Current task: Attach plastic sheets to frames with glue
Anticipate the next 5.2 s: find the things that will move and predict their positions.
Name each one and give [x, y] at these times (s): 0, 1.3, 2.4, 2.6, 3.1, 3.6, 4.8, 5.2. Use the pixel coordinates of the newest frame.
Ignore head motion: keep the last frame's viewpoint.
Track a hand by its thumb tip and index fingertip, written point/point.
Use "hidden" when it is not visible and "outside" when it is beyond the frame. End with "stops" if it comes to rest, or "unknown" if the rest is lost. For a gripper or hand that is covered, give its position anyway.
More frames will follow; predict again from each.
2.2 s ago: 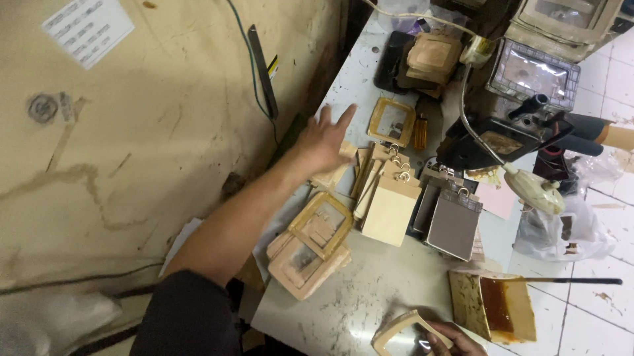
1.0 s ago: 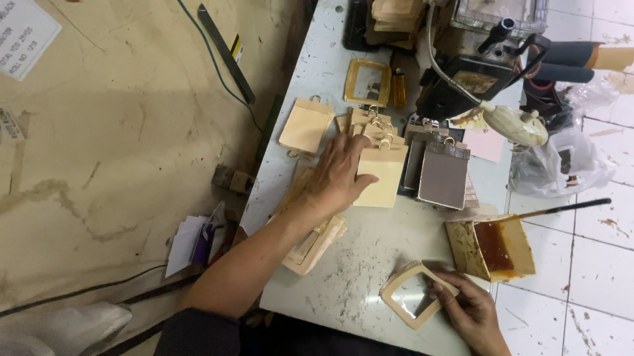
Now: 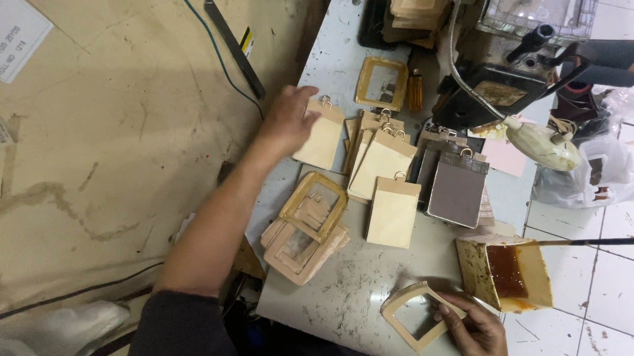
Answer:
tan frame with clear plastic window: [422, 315] [422, 314] [431, 269] [431, 269] [429, 269] [424, 268] [415, 278] [410, 277]
beige card backing with metal ring: [392, 213] [398, 218] [321, 139] stops
beige card backing with metal ring: [320, 135] [319, 134] [304, 106] [306, 108] [313, 103] [320, 105] [317, 107] [313, 119]
left hand: [318, 114]/[316, 90] [399, 242]/[377, 175] [303, 112]/[284, 84] [306, 112]/[287, 91] [309, 110]/[294, 87] [314, 118]/[302, 88] [321, 130]/[306, 100] [325, 140]/[314, 115]
right hand: [441, 313]/[439, 294] [439, 307]/[434, 288] [437, 302]/[441, 305] [438, 302]/[442, 308] [431, 300]/[436, 303] [432, 300]/[486, 309] [424, 307]/[441, 299] [422, 309]/[431, 294]

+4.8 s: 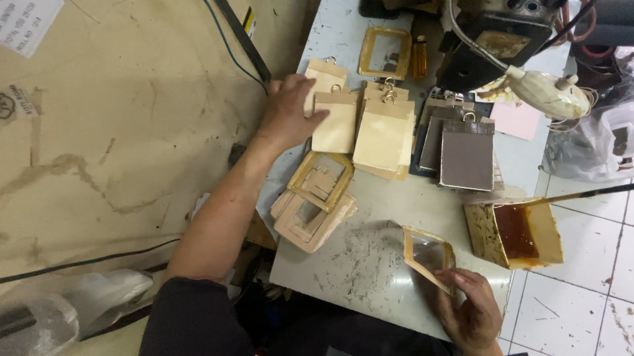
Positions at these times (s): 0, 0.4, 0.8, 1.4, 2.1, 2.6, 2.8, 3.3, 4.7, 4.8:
tan frame with clear plastic window: [429, 257] [424, 256] [432, 251] [445, 258] [447, 264] [444, 274] [445, 277] [442, 276] [382, 272] [382, 270]
beige card backing with metal ring: [335, 122] [335, 122] [331, 124] [377, 212] [394, 244] [390, 246] [387, 247] [389, 250] [381, 251] [381, 251]
beige card backing with metal ring: [323, 85] [323, 107] stops
left hand: [328, 111]/[313, 81] [333, 122]/[321, 97] [335, 128]/[315, 94] [366, 209]/[367, 190] [372, 221]/[382, 215] [369, 219]/[377, 215] [370, 221]/[376, 217] [371, 232]/[377, 214] [361, 257]/[356, 261] [362, 256]/[358, 263]
right hand: [439, 286]/[457, 277] [437, 288]/[446, 272] [455, 293]/[480, 281] [465, 298]/[499, 294] [467, 297]/[499, 296] [463, 301]/[492, 299] [461, 305]/[495, 303] [460, 301]/[491, 306] [408, 274]/[408, 267] [408, 276]/[410, 269]

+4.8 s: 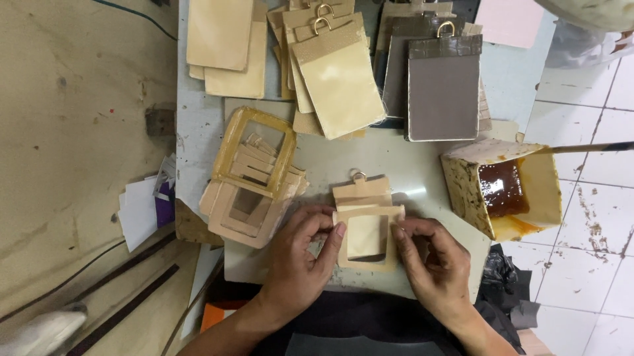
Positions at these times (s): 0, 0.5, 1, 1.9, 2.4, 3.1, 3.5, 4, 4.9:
tan frame with clear plastic window: [368, 237] [376, 247] [378, 268] [411, 296] [411, 294] [408, 292] [410, 296] [409, 296] [395, 275]
beige card backing with metal ring: [365, 216] [380, 226] [388, 250] [416, 276] [416, 276] [414, 272] [415, 278] [412, 277] [399, 264]
left hand: [341, 229]/[338, 235] [346, 250]/[339, 257] [347, 252]/[362, 227] [372, 266]/[391, 253] [394, 273]/[390, 254] [392, 264]/[382, 253] [395, 264]/[389, 251] [393, 257]/[386, 252] [373, 241]/[370, 241]
right hand: [399, 236]/[400, 228] [409, 248]/[430, 226] [406, 262]/[417, 233] [444, 253]/[444, 242] [444, 254]/[445, 244] [443, 251]/[443, 242] [443, 258]/[441, 248] [442, 258]/[440, 249] [443, 254]/[445, 238]

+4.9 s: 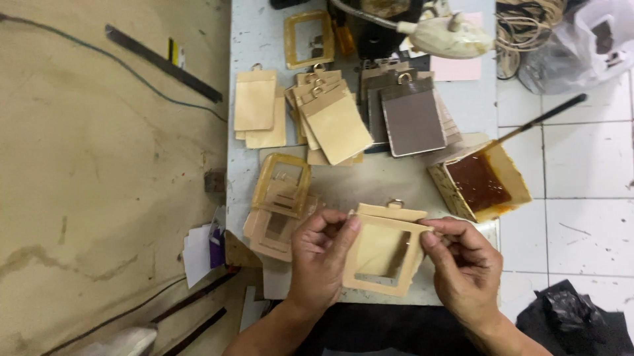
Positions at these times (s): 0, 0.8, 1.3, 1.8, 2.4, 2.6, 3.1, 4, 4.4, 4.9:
beige card backing with metal ring: [384, 244] [384, 248] [385, 249] [385, 249] [385, 250] [385, 251] [384, 252] [389, 250] [390, 260] [391, 261]
left hand: [357, 224]/[354, 223] [356, 221]/[353, 226] [355, 222]/[353, 225] [355, 223]/[353, 226] [356, 225]/[353, 228] [355, 224]/[356, 227] [349, 223]/[354, 226] [363, 225]/[368, 237] [372, 229]/[379, 242] [374, 228]/[380, 241]
right hand: [428, 238]/[427, 224] [427, 240]/[430, 230] [426, 238]/[428, 229] [425, 237]/[428, 228] [425, 237]/[423, 216] [425, 236]/[422, 217] [426, 235]/[424, 224] [420, 234]/[425, 196] [390, 243]/[380, 214] [393, 237]/[385, 218]

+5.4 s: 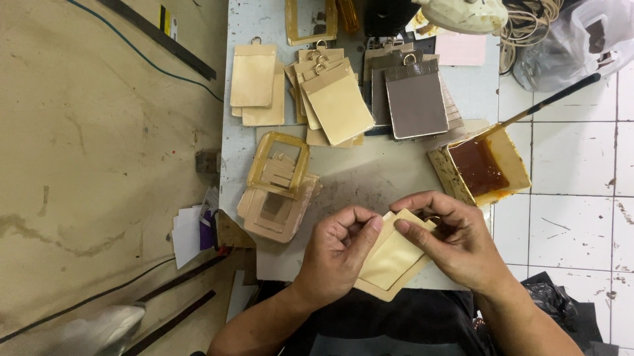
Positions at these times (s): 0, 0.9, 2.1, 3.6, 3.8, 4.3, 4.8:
tan frame with clear plastic window: [392, 257] [392, 226] [373, 255] [391, 222] [385, 230] [393, 241] [396, 250]
beige card backing with metal ring: [395, 252] [393, 220] [374, 259] [389, 226] [384, 230] [392, 238] [395, 249]
left hand: [380, 223]/[385, 232] [375, 218]/[366, 227] [381, 217]/[381, 215] [349, 205]/[356, 199] [359, 212]/[349, 174] [382, 214]/[381, 192] [396, 232]/[403, 206]
right hand: [399, 225]/[394, 210] [421, 203]/[435, 175] [394, 224]/[392, 181] [436, 198]/[450, 170] [431, 207]/[447, 178] [421, 212]/[435, 185] [414, 229]/[408, 206]

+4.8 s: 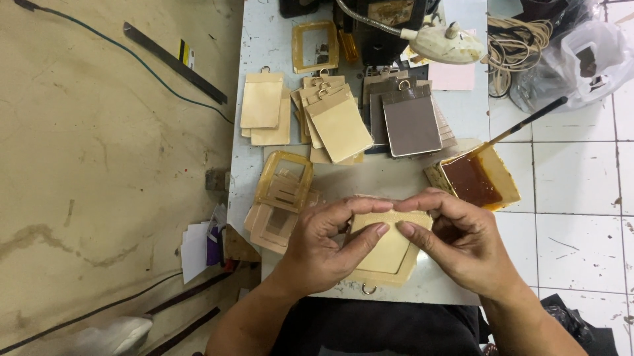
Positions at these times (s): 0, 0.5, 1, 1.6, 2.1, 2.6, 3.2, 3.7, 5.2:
tan frame with clear plastic window: [386, 247] [386, 248] [381, 244] [381, 245] [381, 243] [388, 248] [386, 243] [384, 244] [383, 221]
beige card backing with metal ring: [385, 246] [386, 247] [380, 243] [381, 244] [381, 242] [388, 248] [385, 243] [383, 245] [383, 218]
left hand: [386, 229]/[391, 205] [387, 229]/[388, 214] [384, 227]/[384, 201] [384, 223]/[379, 204] [380, 222]/[375, 201] [384, 230]/[385, 204] [377, 225]/[381, 210] [371, 226]/[372, 211] [359, 228]/[364, 212]
right hand: [404, 229]/[397, 208] [404, 229]/[397, 213] [407, 226]/[403, 218] [412, 218]/[404, 216] [418, 209]/[412, 212] [403, 231]/[400, 212] [407, 225]/[401, 201] [406, 224]/[400, 211] [396, 228]/[394, 211]

